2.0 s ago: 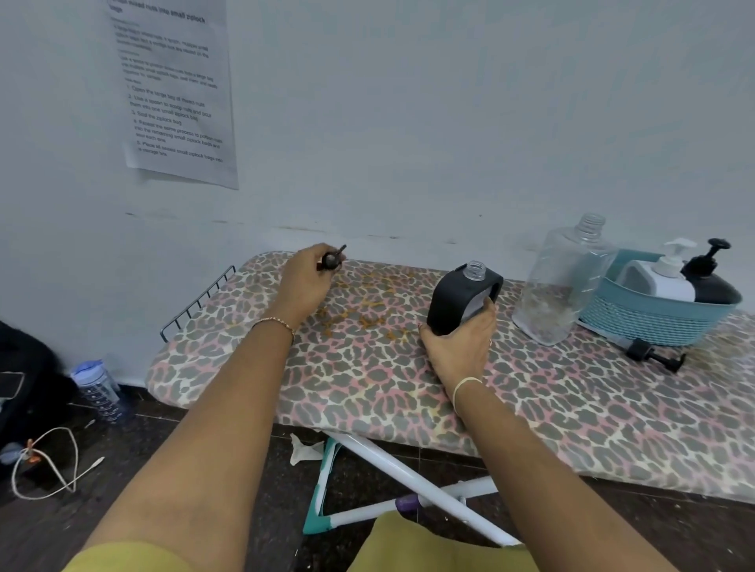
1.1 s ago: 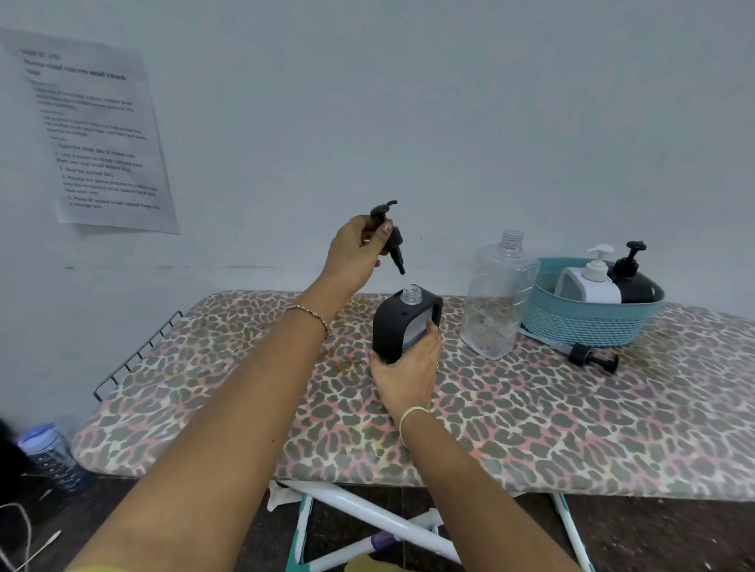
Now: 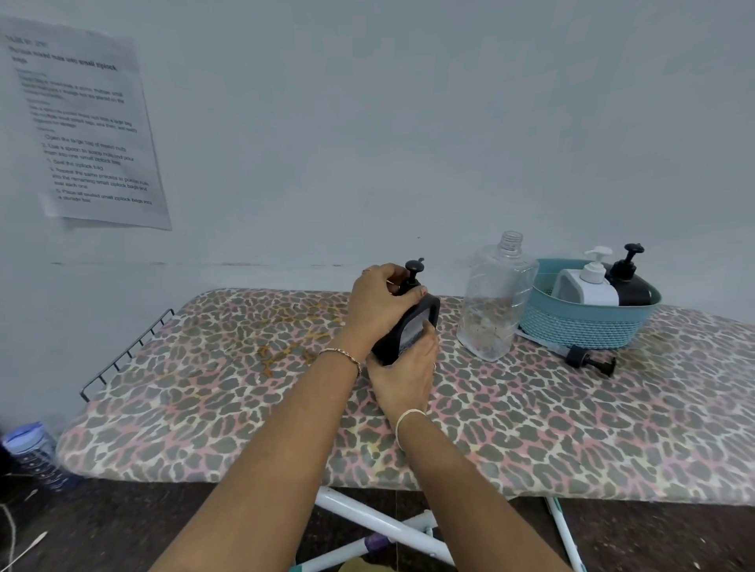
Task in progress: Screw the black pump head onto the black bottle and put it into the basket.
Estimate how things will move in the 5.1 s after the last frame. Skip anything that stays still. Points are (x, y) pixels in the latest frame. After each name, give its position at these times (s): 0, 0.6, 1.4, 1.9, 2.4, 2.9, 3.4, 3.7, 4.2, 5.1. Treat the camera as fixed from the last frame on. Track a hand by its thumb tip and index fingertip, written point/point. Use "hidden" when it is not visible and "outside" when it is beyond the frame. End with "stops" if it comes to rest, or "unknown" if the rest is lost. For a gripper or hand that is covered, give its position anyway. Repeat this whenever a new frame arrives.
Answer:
black square bottle: (407, 327) (411, 327) (409, 327) (408, 326) (410, 326) (407, 326) (405, 327) (407, 326) (408, 326) (388, 330)
short black pump head: (410, 276) (410, 278) (408, 277) (409, 275) (411, 275) (410, 275) (409, 277) (409, 276) (409, 276) (383, 278)
left hand: (426, 288)/(410, 276) (423, 286)/(402, 272) (427, 286)/(410, 273) (417, 286)/(403, 279) (431, 287)/(413, 276) (431, 282)/(402, 269) (429, 288)/(412, 278) (425, 292)/(409, 280) (428, 291)/(408, 282) (398, 294)/(383, 283)
right hand: (369, 350)/(426, 322) (367, 347)/(427, 321) (368, 349)/(425, 322) (370, 349)/(427, 322) (369, 348)/(429, 322) (370, 349)/(426, 322) (371, 350)/(426, 322) (370, 349)/(426, 322) (369, 346)/(426, 322) (375, 346)/(398, 327)

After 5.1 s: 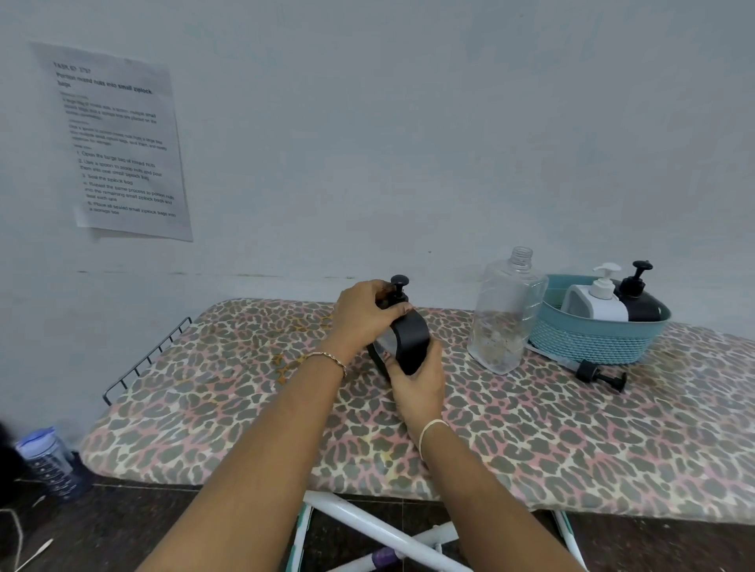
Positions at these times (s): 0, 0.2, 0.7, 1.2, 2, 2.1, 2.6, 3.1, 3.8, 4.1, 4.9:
black square bottle: (401, 341) (401, 342) (392, 346) (406, 345) (405, 346) (405, 346) (407, 351) (463, 356) (633, 289) (602, 274) (587, 283)
short black pump head: (396, 290) (396, 290) (389, 293) (402, 297) (400, 297) (400, 298) (399, 297) (468, 286) (627, 224) (599, 211) (580, 236)
left hand: (411, 306)/(397, 295) (411, 307)/(400, 296) (410, 302)/(384, 299) (421, 300)/(394, 306) (418, 308)/(398, 304) (418, 308)/(398, 304) (419, 306)/(397, 307) (485, 305)/(471, 298) (663, 244)/(634, 227) (621, 229)/(600, 211) (591, 246)/(575, 231)
right hand: (387, 357)/(410, 338) (387, 356)/(411, 332) (404, 347)/(430, 334) (360, 361)/(429, 327) (357, 366)/(435, 324) (357, 366)/(436, 323) (370, 358)/(422, 326) (468, 349)/(486, 326) (623, 279)/(664, 276) (589, 272)/(624, 262) (574, 287)/(607, 271)

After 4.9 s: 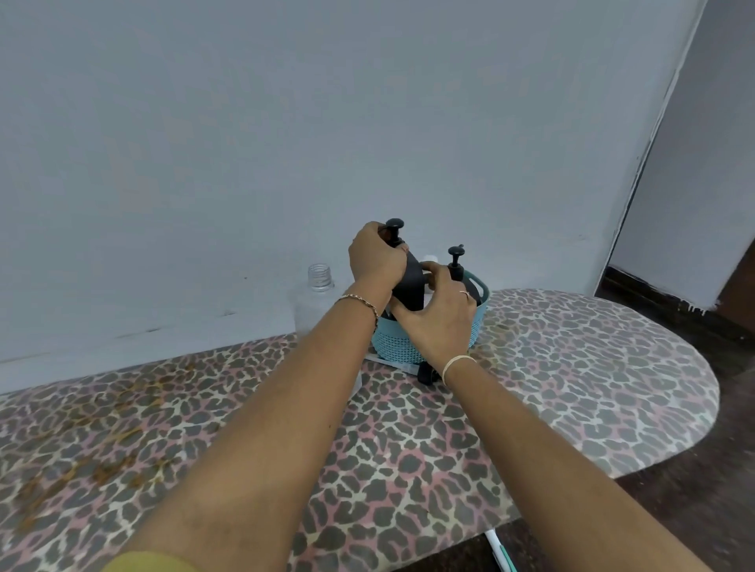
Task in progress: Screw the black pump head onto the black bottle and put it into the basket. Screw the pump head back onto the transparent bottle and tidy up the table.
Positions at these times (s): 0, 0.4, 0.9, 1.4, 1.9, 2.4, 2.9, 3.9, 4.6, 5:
black square bottle: (406, 283) (409, 306) (410, 306) (403, 302) stops
short black pump head: (393, 232) (394, 270) stops
transparent bottle: (319, 313) (319, 313) (319, 313) (319, 313) (319, 313) (319, 313) (319, 313) (319, 313) (330, 335) (328, 331)
black pump head with long tube: (428, 374) (428, 374) (430, 375) (432, 376) (434, 377) (440, 381) (486, 316) (422, 100) (332, 185) (316, 200)
left hand: (400, 242)/(385, 228) (397, 279)/(387, 264) (399, 282)/(387, 268) (410, 312)/(391, 280) (380, 410)/(378, 400) (374, 421)/(377, 404) (365, 423)/(364, 409) (353, 319)/(293, 276) (354, 325)/(300, 281) (351, 321)/(295, 281)
right hand: (387, 295)/(418, 268) (393, 319)/(407, 300) (398, 322)/(406, 302) (423, 344)/(452, 315) (422, 387)/(443, 358) (414, 383)/(433, 368) (462, 309)/(474, 310) (398, 110)/(409, 116) (323, 194)/(328, 197) (314, 215)/(311, 213)

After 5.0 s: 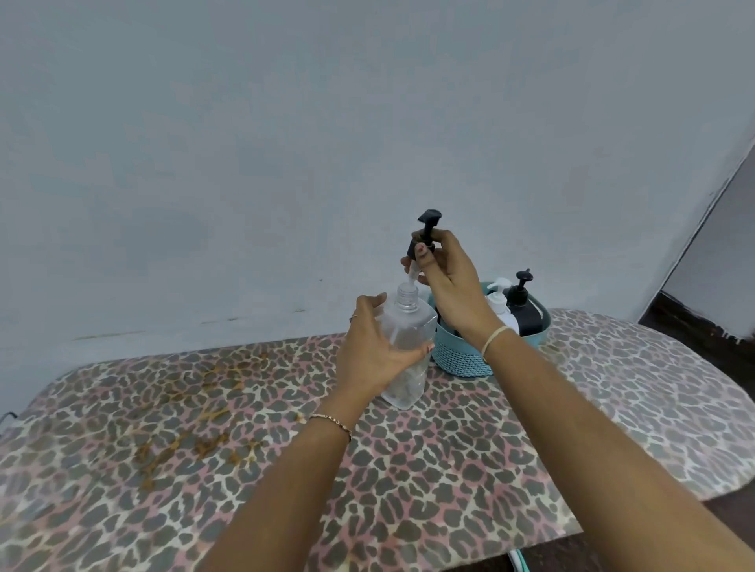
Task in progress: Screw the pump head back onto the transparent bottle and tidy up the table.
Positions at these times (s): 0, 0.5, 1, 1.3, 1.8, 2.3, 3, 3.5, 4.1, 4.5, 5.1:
black pump head with long tube: (425, 235) (411, 280) (411, 269) (413, 277) (413, 280) (411, 280) (413, 277) (418, 275) (416, 281) (413, 283) (407, 286)
left hand: (436, 342)/(382, 297) (438, 322)/(386, 295) (424, 314)/(386, 297) (425, 314)/(387, 295) (419, 316)/(384, 295) (422, 314)/(385, 296) (417, 313)/(387, 292) (423, 311)/(390, 291) (430, 310)/(391, 288) (427, 317)/(388, 291) (424, 328)/(387, 300)
right hand: (417, 245)/(412, 241) (403, 290)/(403, 282) (401, 279)/(416, 276) (407, 293)/(415, 281) (404, 295)/(419, 278) (401, 289)/(420, 281) (404, 288)/(412, 273) (406, 286)/(416, 274) (415, 292)/(413, 284) (411, 293)/(405, 283) (407, 297)/(412, 293)

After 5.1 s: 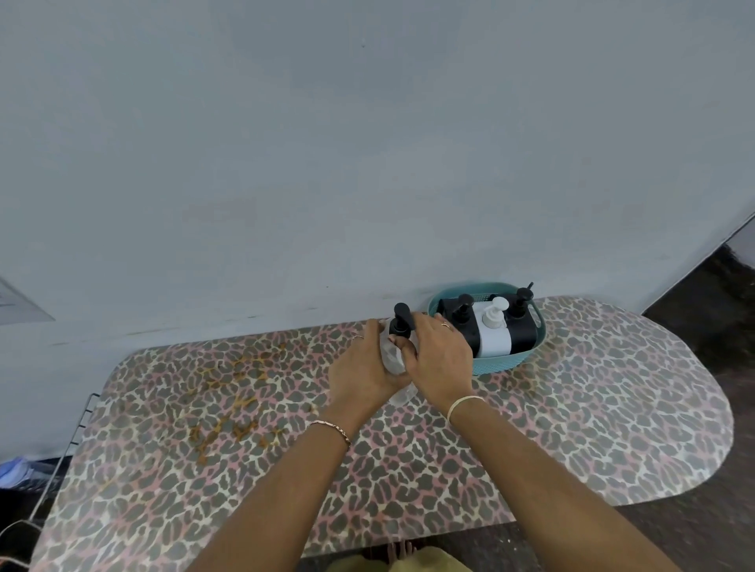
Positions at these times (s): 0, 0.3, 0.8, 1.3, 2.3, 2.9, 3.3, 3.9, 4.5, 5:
transparent bottle: (395, 360) (396, 359) (395, 359) (398, 370) (594, 333) (582, 303) stops
black pump head with long tube: (401, 321) (403, 320) (403, 324) (413, 341) (630, 300) (610, 270) (595, 265) stops
left hand: (413, 363)/(382, 331) (414, 359)/(382, 328) (393, 373)/(377, 328) (382, 385)/(390, 340) (441, 328)/(420, 318) (439, 327)/(426, 316) (437, 332)/(429, 324) (440, 335)/(430, 325) (437, 335)/(434, 330) (444, 340)/(442, 332)
right hand: (400, 334)/(405, 327) (401, 333)/(408, 329) (391, 346)/(399, 321) (393, 387)/(416, 354) (581, 333)/(629, 323) (571, 298)/(613, 291) (563, 297)/(604, 288) (564, 303)/(601, 293) (563, 307)/(600, 295) (563, 315)/(601, 305)

